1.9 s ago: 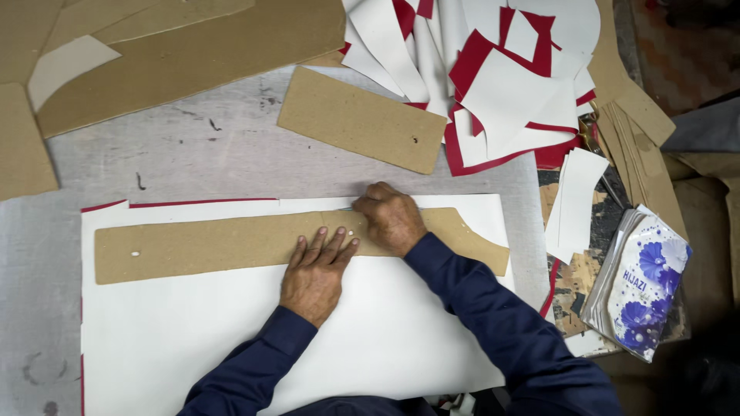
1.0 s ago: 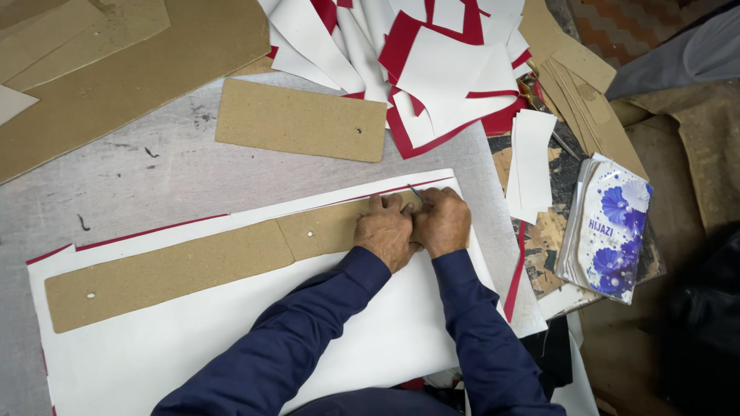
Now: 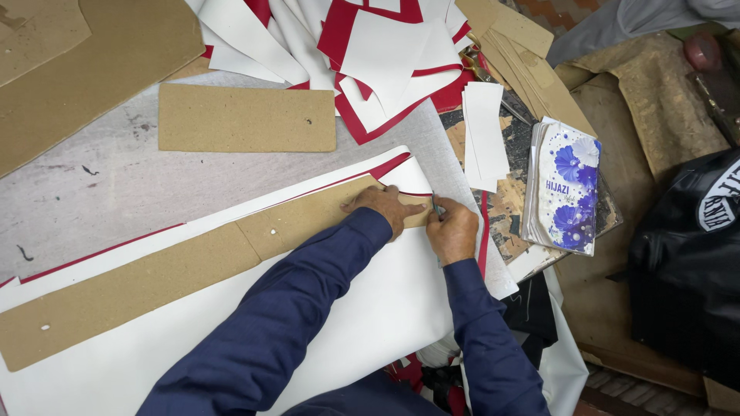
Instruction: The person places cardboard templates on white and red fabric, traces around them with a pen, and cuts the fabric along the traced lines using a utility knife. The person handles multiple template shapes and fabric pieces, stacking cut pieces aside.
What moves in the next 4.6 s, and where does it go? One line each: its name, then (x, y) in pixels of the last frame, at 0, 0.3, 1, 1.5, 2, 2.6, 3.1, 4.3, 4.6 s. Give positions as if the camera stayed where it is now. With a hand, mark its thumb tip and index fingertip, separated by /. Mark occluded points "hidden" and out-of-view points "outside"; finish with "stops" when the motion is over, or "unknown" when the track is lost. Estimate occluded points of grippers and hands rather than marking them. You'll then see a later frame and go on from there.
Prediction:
teal utility knife: (437, 209) (442, 247) (148, 326) (76, 340) (282, 256) (333, 240) (474, 219) (74, 274) (231, 222)
left hand: (390, 235)/(423, 205) (388, 231)/(420, 204) (68, 306)/(108, 276) (122, 280)/(119, 269) (85, 294)/(136, 270) (302, 222)/(304, 220) (264, 239)/(294, 221) (121, 324)/(105, 315) (112, 326)/(99, 309)
right hand: (433, 214)/(437, 199) (439, 246)/(439, 229) (170, 329)/(145, 328) (74, 352)/(35, 356) (257, 264)/(240, 265) (344, 241)/(331, 240) (486, 224)/(476, 217) (75, 291)/(50, 286) (211, 242)/(183, 233)

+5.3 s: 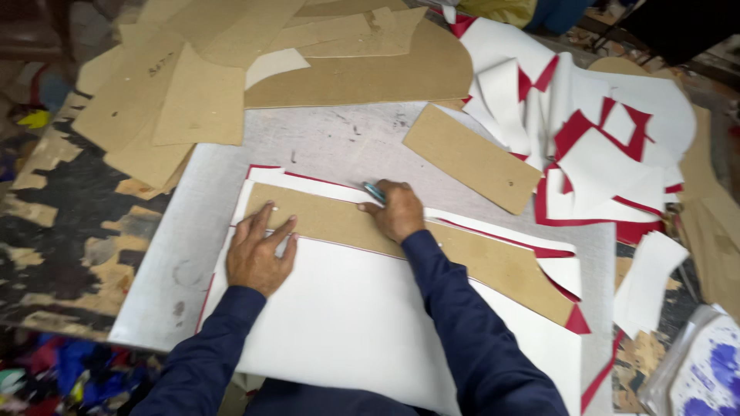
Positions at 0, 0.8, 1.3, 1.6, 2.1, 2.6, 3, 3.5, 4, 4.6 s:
teal utility knife: (373, 192) (471, 241) (532, 273) (514, 260) (514, 254) (518, 256) (526, 254) (429, 223) (453, 236) (513, 274)
long straight cardboard template: (330, 218) (330, 218) (330, 218) (356, 223) (414, 360) (399, 327) (415, 258) (395, 258) (398, 260) (406, 258)
cardboard template with curved end: (503, 266) (503, 266) (503, 266) (480, 260) (485, 263) (482, 262) (492, 261) (500, 269) (500, 269) (489, 254)
bunch of thin white and red fabric strips: hidden (550, 245) (621, 279) stops
left hand: (294, 238)/(294, 221) (288, 243)/(287, 226) (289, 241)/(303, 203) (293, 240)/(310, 195) (339, 317)/(343, 310) (352, 319)/(370, 305) (392, 265)/(407, 228) (409, 294)/(410, 247) (410, 294)/(411, 246) (409, 287)/(419, 244)
right hand: (360, 208)/(375, 187) (587, 276)/(599, 264) (514, 288)/(540, 253) (492, 300)/(514, 247) (492, 302)/(519, 249) (494, 301)/(517, 248) (502, 275)/(521, 243) (432, 231)/(426, 223) (436, 235)/(425, 225) (500, 294)/(513, 250)

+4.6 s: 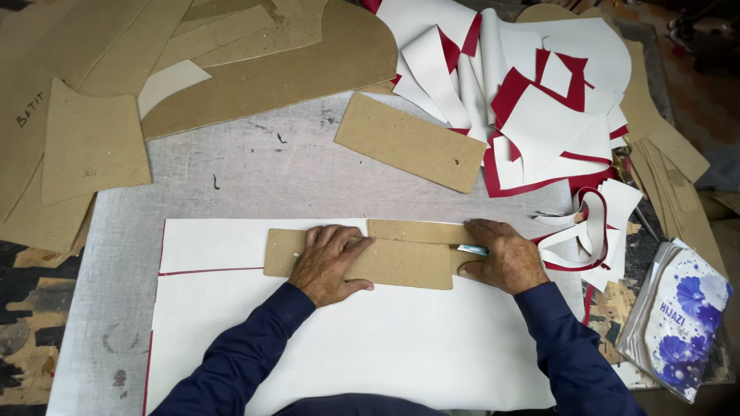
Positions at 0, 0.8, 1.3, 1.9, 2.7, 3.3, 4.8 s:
teal utility knife: (472, 250) (434, 296) (444, 359) (503, 253) (516, 238) (499, 243) (430, 283)
long straight cardboard template: (361, 259) (357, 322) (248, 241) (172, 133) stops
cardboard template with curved end: (445, 235) (429, 264) (275, 207) (216, 78) stops
wide rectangular cardboard template: (410, 142) (410, 142) (410, 142) (410, 142) (410, 142) (410, 142) (364, 241)
long white fabric panel with curved end: (225, 244) (225, 244) (225, 244) (362, 242) (351, 226) (357, 227) (263, 230)
left hand: (370, 288)/(372, 242) (327, 324)/(322, 301) (222, 235)/(236, 222) (234, 260)/(218, 226) (207, 222)/(190, 203) (267, 230)/(251, 194) (293, 259)/(286, 216)
right hand: (463, 273)/(468, 226) (449, 286)/(435, 278) (424, 338)/(439, 312) (481, 265)/(504, 256) (492, 249)/(519, 241) (485, 239)/(498, 232) (416, 276)/(420, 246)

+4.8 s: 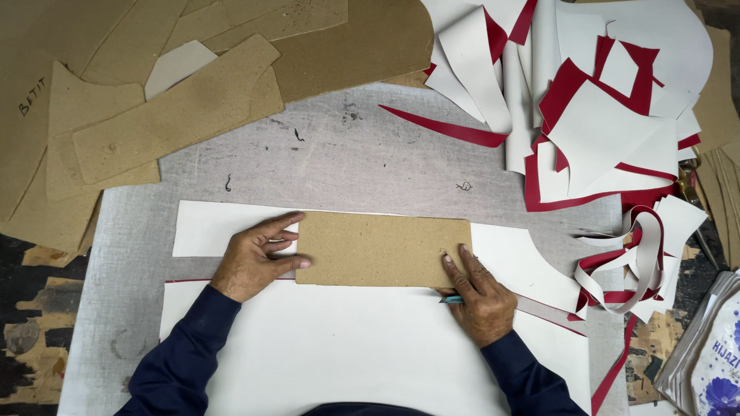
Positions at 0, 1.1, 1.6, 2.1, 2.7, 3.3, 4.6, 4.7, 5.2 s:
teal utility knife: (452, 299) (333, 208) (452, 217) (535, 271) (619, 259) (435, 272) (526, 163) (529, 155) (373, 257)
wide rectangular cardboard template: (384, 250) (403, 247) (388, 250) (392, 249) (194, 164) stops
long white fabric panel with curved end: (277, 231) (277, 231) (277, 231) (495, 255) (442, 231) (362, 238) (552, 111) (561, 115) (561, 115)
large white fabric offcut with long red tail: (474, 64) (474, 64) (474, 64) (474, 64) (474, 64) (474, 64) (474, 64) (474, 64) (433, 130)
left hand: (307, 264)/(301, 217) (359, 290)/(345, 254) (357, 292)/(346, 250) (349, 275)/(350, 210) (259, 289)/(229, 245) (279, 298)/(254, 257) (275, 295)/(248, 257) stops
right hand: (437, 288)/(444, 258) (343, 224)/(331, 206) (461, 230)/(449, 218) (515, 268)/(547, 250) (584, 264)/(593, 263) (426, 258)/(425, 237) (513, 191)/(522, 149) (512, 183)/(526, 142) (363, 265)/(364, 258)

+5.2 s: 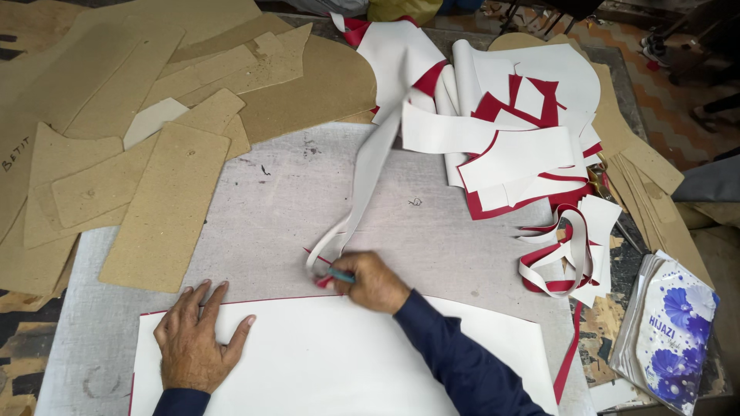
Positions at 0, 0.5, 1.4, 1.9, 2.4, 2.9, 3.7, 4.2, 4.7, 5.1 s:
teal utility knife: (340, 275) (355, 264) (579, 278) (350, 371) (584, 282) (587, 266) (372, 185) (372, 259) (373, 374) (410, 198)
bunch of thin white and red fabric strips: (555, 254) (555, 254) (569, 253) (404, 296) (509, 264) (516, 266) hidden hidden hidden hidden
large white fabric offcut with long red tail: (376, 156) (365, 158) (363, 172) (363, 172) (363, 172) (363, 172) (361, 163) (353, 219) (256, 227) (113, 364)
left hand: (249, 321)/(222, 288) (248, 321)/(222, 288) (254, 210)/(223, 199) (339, 302)/(349, 285) (370, 325)/(370, 297) (370, 327)/(369, 293) (185, 405)/(159, 391) (236, 259)/(262, 250) (207, 236)/(215, 191) (70, 333)/(30, 281)
right hand: (331, 284)/(332, 278) (346, 272)/(346, 254) (573, 280)/(608, 278) (369, 350)/(356, 339) (576, 285)/(582, 277) (583, 274)/(586, 257) (352, 194)/(367, 186) outside (350, 396)/(349, 384) (387, 207)/(392, 200)

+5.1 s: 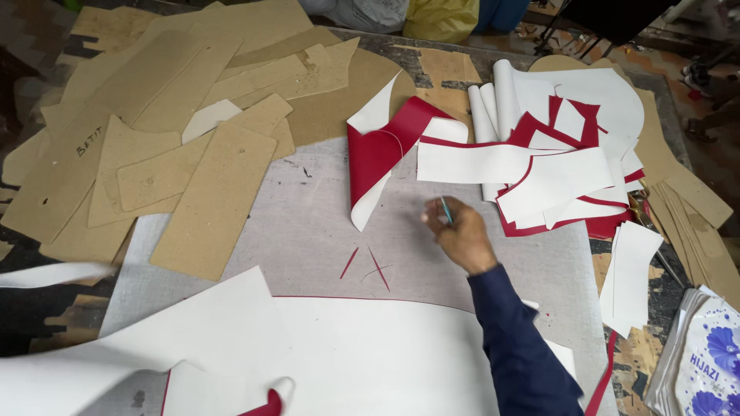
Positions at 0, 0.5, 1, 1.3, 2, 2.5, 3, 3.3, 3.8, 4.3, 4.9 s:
teal utility knife: (446, 211) (380, 164) (465, 278) (401, 314) (502, 240) (441, 247) (476, 251) (514, 267) (380, 253) (419, 279) (664, 309)
large white fabric offcut with long red tail: (150, 347) (125, 246) (96, 254) stops
angular white and red fabric offcut: (382, 150) (365, 153) (374, 310) (325, 270) (362, 246) (347, 247) (344, 246) (316, 249) (286, 249) (299, 244) (411, 263)
small white rectangular fabric piece: hidden hidden hidden hidden hidden hidden hidden hidden hidden (434, 262) (643, 274)
left hand: (124, 311)/(92, 259) (192, 286)/(93, 183) (344, 301)/(338, 255) (302, 270)/(301, 207) (292, 263)/(271, 231) (387, 279)/(404, 272) (398, 277)/(413, 270) (363, 262)/(370, 260) (360, 264)/(368, 246) (360, 261)/(365, 230) (430, 250)/(430, 238)
right hand: (423, 218)/(428, 212) (341, 172)/(343, 156) (427, 266)/(445, 223) (380, 353)/(373, 333) (471, 256)/(485, 236) (452, 257)/(439, 246) (488, 257)/(470, 249) (518, 271)/(519, 265) (376, 256)/(384, 235) (422, 288)/(409, 273) (633, 290)/(642, 300)

